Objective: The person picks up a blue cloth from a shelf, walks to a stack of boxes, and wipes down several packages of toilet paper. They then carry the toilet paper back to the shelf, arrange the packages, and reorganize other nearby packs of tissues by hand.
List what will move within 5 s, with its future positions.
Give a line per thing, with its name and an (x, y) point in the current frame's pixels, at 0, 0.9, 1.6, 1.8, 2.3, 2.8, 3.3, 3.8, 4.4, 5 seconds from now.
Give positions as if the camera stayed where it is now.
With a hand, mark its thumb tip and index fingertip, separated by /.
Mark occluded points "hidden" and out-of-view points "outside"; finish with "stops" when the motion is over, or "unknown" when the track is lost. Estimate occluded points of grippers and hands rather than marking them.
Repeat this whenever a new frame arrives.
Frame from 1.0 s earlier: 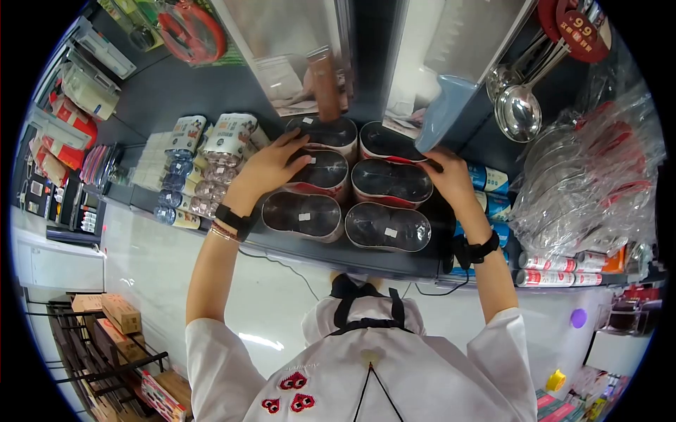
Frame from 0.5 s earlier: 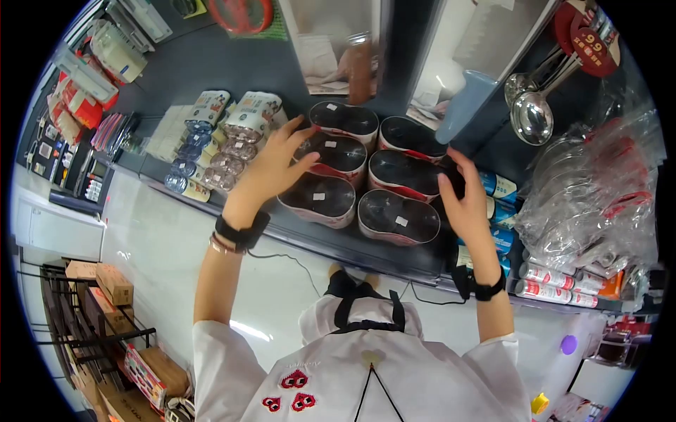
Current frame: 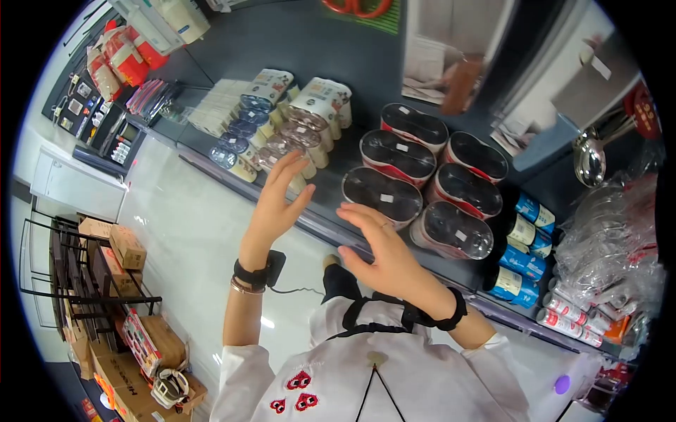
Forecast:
brown roll pack with white cartoon label: (320, 101) (319, 101) (257, 169) (262, 185) (276, 183) (280, 185) (280, 192) (280, 201) (320, 212) (324, 230)
brown roll pack with white cartoon label: (272, 161) (272, 161) (272, 161) (272, 161) (272, 161) (277, 162) (276, 169) (282, 169) (281, 191) (289, 206)
brown roll pack with white cartoon label: (285, 148) (285, 148) (285, 148) (285, 148) (285, 148) (286, 146) (284, 153) (283, 160) (266, 179) (274, 194)
left hand: (311, 185)/(309, 158) (280, 111)/(287, 100) (232, 169)/(222, 140) (238, 190)/(233, 161) (258, 186)/(249, 153) (265, 188)/(271, 135) (264, 192)/(274, 143) (267, 166)/(276, 151) (272, 150)/(277, 137) (303, 152)/(300, 106)
right hand: (345, 250)/(342, 211) (308, 126)/(330, 103) (252, 175)/(265, 144) (255, 194)/(272, 169) (271, 196)/(310, 161) (271, 204)/(326, 147) (268, 205)/(320, 155) (268, 195)/(317, 161) (323, 208)/(311, 185) (329, 228)/(321, 211)

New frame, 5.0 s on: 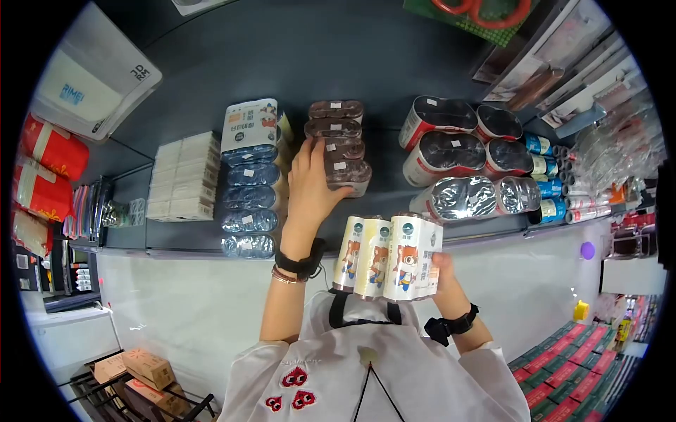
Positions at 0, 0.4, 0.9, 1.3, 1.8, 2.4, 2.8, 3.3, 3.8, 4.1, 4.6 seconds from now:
brown roll pack with white cartoon label: (414, 256) (419, 251) (418, 247) (427, 260) (418, 250) (392, 196) (365, 180) (352, 181) (351, 183) (348, 182) (344, 187)
brown roll pack with white cartoon label: (374, 256) (378, 253) (379, 254) (390, 262) (382, 252) (358, 207) (338, 217) (338, 221) (333, 224) (328, 223) (333, 234)
brown roll pack with white cartoon label: (349, 254) (352, 250) (352, 251) (364, 259) (356, 248) (338, 211) (332, 229) (335, 235) (334, 243) stops
brown roll pack with white cartoon label: (348, 173) (354, 205) (364, 202) (374, 205) (344, 189) (318, 198) hidden hidden hidden hidden hidden
brown roll pack with white cartoon label: (342, 150) (346, 177) (325, 186) (325, 186) (325, 186) hidden hidden hidden hidden hidden hidden
left hand: (345, 189)/(320, 136) (349, 209)/(329, 167) (345, 213)/(335, 187) (370, 227)/(349, 191) (332, 184)/(306, 171) (325, 214)/(300, 187) (312, 211)/(301, 190) (287, 204)/(302, 188) (296, 189)/(315, 182) (293, 191)/(314, 186) (288, 190)/(312, 183)
right hand: (435, 255)/(402, 241) (436, 249)/(402, 236) (438, 248)/(400, 231) (445, 260)/(411, 240) (438, 248)/(406, 233) (415, 199)/(383, 187) (383, 173)/(361, 171) (363, 174)/(349, 178) (367, 178)/(343, 182) (365, 177)/(344, 176) (381, 156)/(360, 152)

